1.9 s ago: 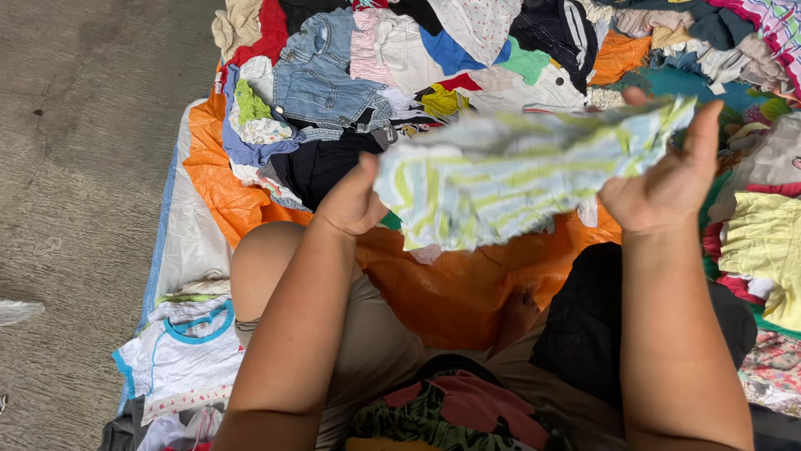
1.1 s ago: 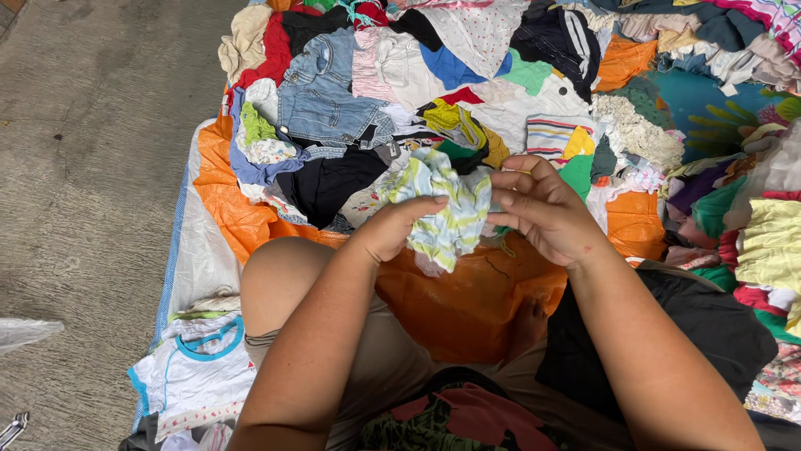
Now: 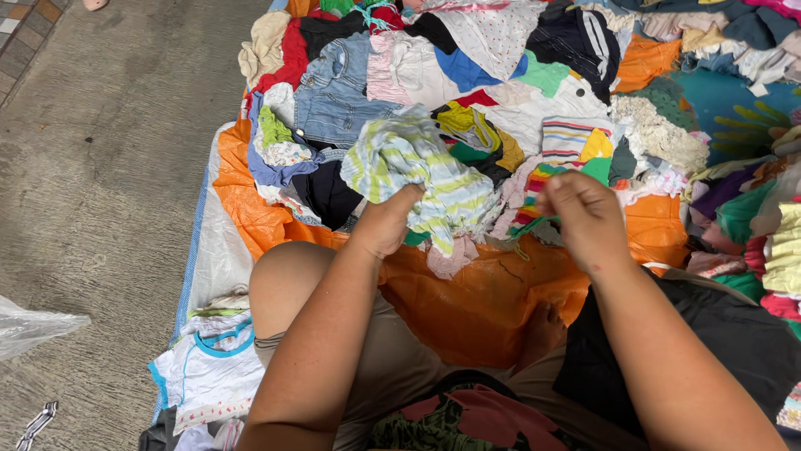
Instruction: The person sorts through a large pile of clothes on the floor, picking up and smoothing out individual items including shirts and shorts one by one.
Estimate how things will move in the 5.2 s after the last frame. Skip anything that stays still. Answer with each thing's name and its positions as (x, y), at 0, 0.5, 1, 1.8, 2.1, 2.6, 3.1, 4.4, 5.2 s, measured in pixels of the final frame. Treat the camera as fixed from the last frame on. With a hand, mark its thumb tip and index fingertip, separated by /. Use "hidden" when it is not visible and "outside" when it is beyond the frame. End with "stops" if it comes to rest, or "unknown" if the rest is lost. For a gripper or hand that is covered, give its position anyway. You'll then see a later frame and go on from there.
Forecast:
green and blue striped baby bloomers: (419, 175) (444, 202) (432, 201) (477, 166) (438, 202) (484, 223) (510, 205) (411, 189) (394, 180)
left hand: (422, 199)/(418, 197) (475, 224)/(462, 224) (468, 224)/(454, 224) (361, 156)/(382, 144) (414, 189)/(423, 175) (410, 183)/(401, 198) (478, 238)/(467, 207) (374, 176)/(378, 158) (270, 165)/(280, 149)
right hand: (554, 182)/(545, 206) (491, 212)/(489, 212) (488, 214)/(487, 205) (603, 139)/(618, 167) (540, 189)/(574, 150) (593, 141)/(593, 156) (544, 178)/(555, 150) (467, 259)/(462, 214) (528, 154)/(528, 143)

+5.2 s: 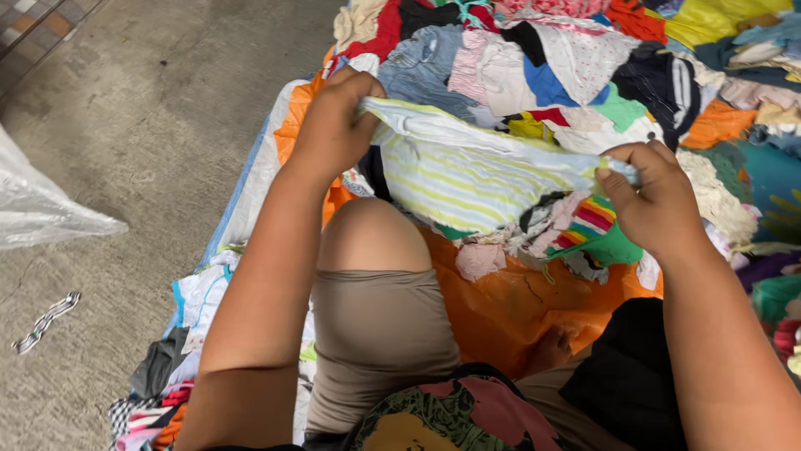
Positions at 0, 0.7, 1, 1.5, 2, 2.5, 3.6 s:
green and blue striped baby bloomers: (476, 169) (370, 264) (372, 261) (376, 266) (379, 272) (387, 341) (382, 274)
left hand: (368, 126)/(383, 114) (370, 320)/(377, 305) (425, 348)/(410, 281) (423, 364)/(411, 285) (303, 355)/(313, 357) (289, 439)/(297, 438) (316, 292)/(314, 275)
right hand: (605, 178)/(607, 168) (484, 343)/(484, 325) (455, 303)/(449, 294) (481, 312)/(483, 317) (456, 352)/(446, 344) (535, 378)/(536, 385) (409, 281)/(419, 240)

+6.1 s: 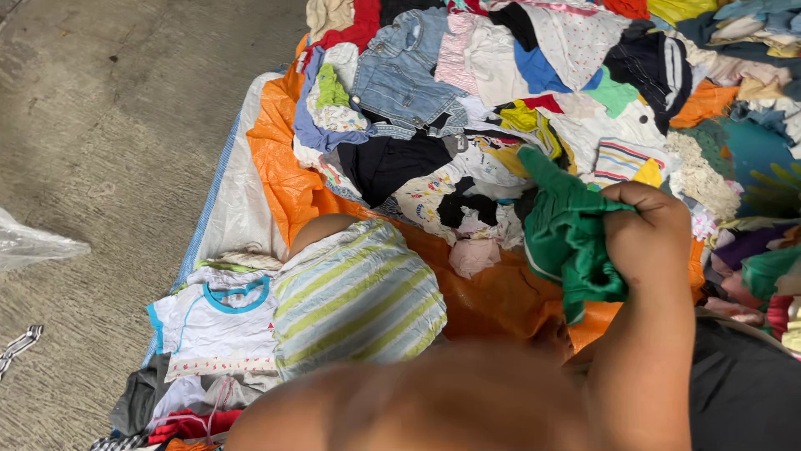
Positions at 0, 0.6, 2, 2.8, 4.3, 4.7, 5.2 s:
green and blue striped baby bloomers: (357, 301) (357, 301) (357, 301) (357, 301) (409, 322) (346, 332) (340, 299)
green shorts with white trim: (569, 236) (599, 253) (589, 230) (574, 232) (226, 321) stops
right hand: (620, 229)/(602, 207) (726, 275)/(714, 262) (693, 233)/(682, 214) (722, 245)/(690, 235) (462, 207)/(459, 201) (426, 163)/(426, 144) (450, 135)/(452, 141)

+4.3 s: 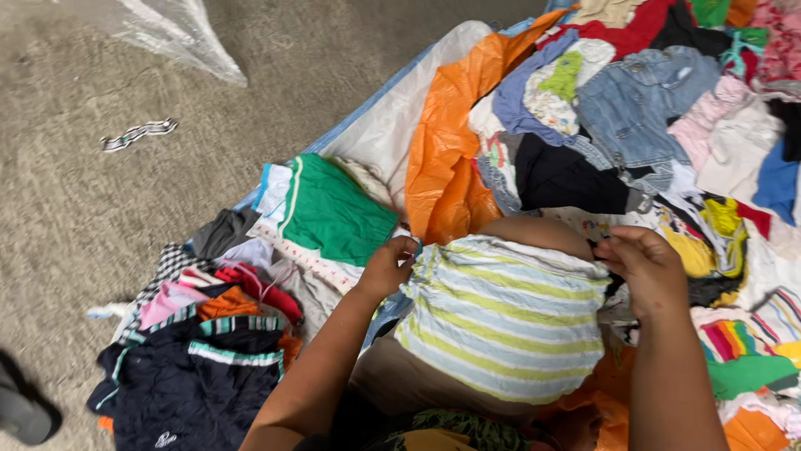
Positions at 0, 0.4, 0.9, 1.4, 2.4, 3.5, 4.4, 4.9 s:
green and blue striped baby bloomers: (503, 316) (533, 297) (547, 267) (553, 297) stops
light blue denim overalls: (638, 113) (631, 102) (638, 97) (792, 155) (658, 337) (675, 257) (674, 308) (668, 308)
crumpled black garment: hidden hidden hidden (782, 46) hidden (780, 392) (773, 203) (773, 203)
left hand: (419, 263)/(419, 251) (555, 262)/(556, 230) (571, 267)/(569, 233) (651, 277)/(630, 219) (700, 359)/(719, 342) (663, 250)/(647, 240) (666, 299)/(651, 269) (702, 279)/(659, 268)
right hand: (611, 245)/(611, 238) (594, 184)/(605, 166) (641, 173)/(640, 179) outside (717, 362)/(720, 362) outside (718, 338)/(724, 326) (698, 334)/(744, 331)

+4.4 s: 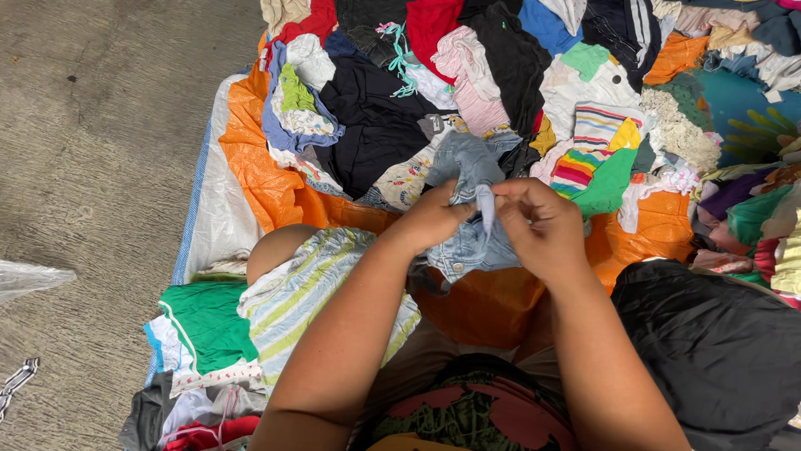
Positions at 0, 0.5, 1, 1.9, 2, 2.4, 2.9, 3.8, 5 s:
light blue denim overalls: (473, 207) (471, 211) (479, 205) (526, 183) (531, 171) (707, 140) (686, 341) (725, 367) outside
left hand: (469, 203)/(457, 182) (465, 175)/(457, 178) (469, 211)/(462, 183) (399, 150)/(400, 146) (399, 146)/(401, 135) (500, 49)/(500, 36) (555, 337)/(529, 315) (576, 342)/(568, 315) outside
right hand: (517, 204)/(510, 193) (508, 209)/(532, 183) (532, 212)/(535, 194) (634, 184)/(631, 175) (649, 184)/(636, 170) outside (693, 432)/(687, 400) (706, 390)/(748, 362) outside

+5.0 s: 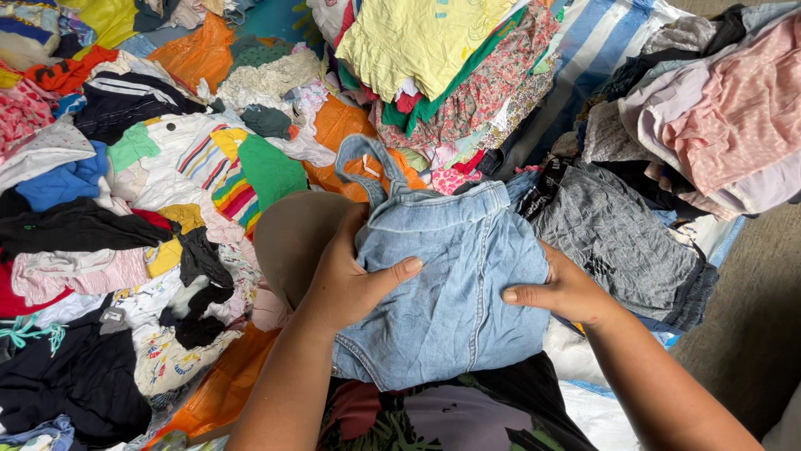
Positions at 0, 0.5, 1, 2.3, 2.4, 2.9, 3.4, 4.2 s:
light blue denim overalls: (444, 282) (331, 212) (264, 240) outside outside outside stops
smooth black garment: (303, 262) (303, 262) (303, 262) (303, 262) (303, 262) (306, 237) (509, 166) (529, 236)
left hand: (421, 261)/(397, 228) (279, 226)/(256, 226) (273, 296)/(262, 282) (317, 282)/(312, 257) (315, 281)/(309, 256) (298, 276)/(272, 277) (403, 228)/(379, 196) (184, 289)/(154, 265)
right hand: (501, 298)/(501, 260) (404, 316)/(410, 218) (344, 343)/(309, 297) outside outside (356, 201)/(364, 211) (589, 179)/(592, 175) (343, 245)/(331, 202)

